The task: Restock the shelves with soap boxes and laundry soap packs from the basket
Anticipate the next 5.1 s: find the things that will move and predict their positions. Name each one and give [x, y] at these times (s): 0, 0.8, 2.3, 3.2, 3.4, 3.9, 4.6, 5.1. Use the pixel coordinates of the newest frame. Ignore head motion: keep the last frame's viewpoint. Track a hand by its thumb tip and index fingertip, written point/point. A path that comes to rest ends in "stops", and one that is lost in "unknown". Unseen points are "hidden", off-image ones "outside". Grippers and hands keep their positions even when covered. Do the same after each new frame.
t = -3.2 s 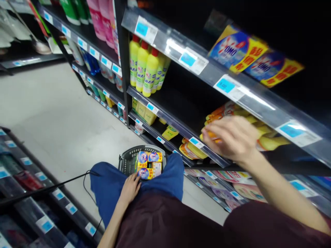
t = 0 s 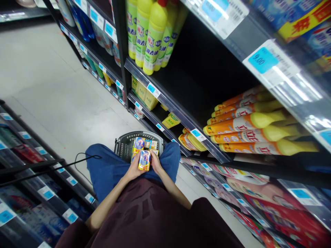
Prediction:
left hand: [147, 169]/[140, 150] [143, 170]/[138, 152] [133, 163]/[129, 159] [140, 164]/[137, 155] [141, 166]/[140, 153] [141, 175]/[139, 155] [139, 165]/[136, 154] [129, 158]/[132, 154]
right hand: [151, 151]/[147, 152] [146, 151]/[150, 156] [144, 173]/[149, 154] [159, 156]/[153, 152] [157, 156]/[151, 155] [157, 154]/[151, 152] [158, 154]/[145, 157] [149, 159]/[144, 156]

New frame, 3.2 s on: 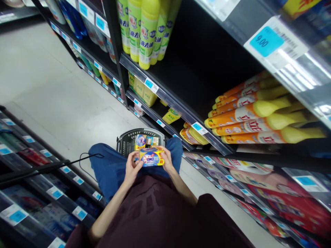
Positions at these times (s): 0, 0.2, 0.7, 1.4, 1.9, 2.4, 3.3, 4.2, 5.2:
blue and yellow OMO soap pack: [152, 158] [150, 160] [149, 159] [146, 157] [140, 158] [140, 158] [141, 156] [138, 156] [155, 166]
left hand: [143, 161]/[139, 152] [144, 162]/[142, 150] [144, 172]/[140, 151] [141, 161]/[137, 151] [131, 155]/[134, 151] [131, 154]/[134, 151] [131, 153]/[133, 150] [128, 151]/[134, 151] [154, 173]/[156, 161]
right hand: [160, 152]/[155, 148] [159, 152]/[153, 151] [158, 150]/[152, 149] [160, 150]/[147, 154] [151, 155]/[146, 153] [151, 156]/[145, 153] [147, 160]/[146, 153] [144, 162]/[146, 153] [150, 153]/[146, 156]

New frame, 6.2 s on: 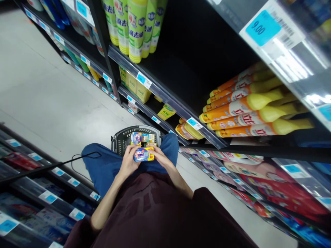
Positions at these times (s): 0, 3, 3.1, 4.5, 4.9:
blue and yellow OMO soap pack: [136, 139] hidden [136, 139] [129, 139] [133, 145]
right hand: [148, 151]/[147, 147] [157, 154]/[156, 144] [158, 155]/[157, 147] [165, 152]/[161, 151] [165, 152]/[161, 151]

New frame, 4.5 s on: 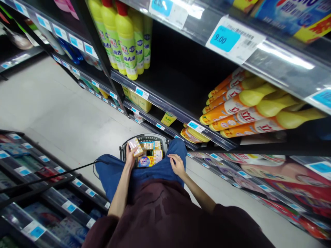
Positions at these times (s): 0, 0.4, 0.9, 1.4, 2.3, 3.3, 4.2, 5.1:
blue and yellow OMO soap pack: [135, 147] [138, 154] [139, 155] [152, 156] [163, 161] [163, 159] [165, 159] [166, 162]
left hand: [137, 147]/[132, 141] [131, 151]/[143, 147] [132, 152]/[144, 147] [156, 159]/[151, 143] [161, 166]/[168, 154] [166, 156]/[157, 156] [159, 157]/[157, 154] [160, 162]/[160, 154]
right hand: [171, 158]/[167, 157] [171, 158]/[167, 157] [171, 158]/[167, 157] [171, 158]/[168, 157] [165, 167]/[166, 156] [165, 172]/[168, 155] [169, 165]/[170, 153] [169, 154]/[166, 161]

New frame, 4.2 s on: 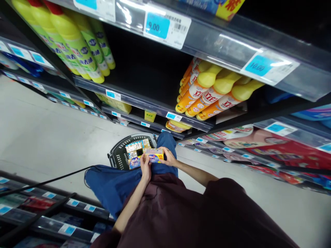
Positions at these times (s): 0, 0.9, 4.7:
blue and yellow OMO soap pack: [154, 156] [155, 158] outside
right hand: [159, 161]/[158, 148] [156, 150]/[155, 157] outside

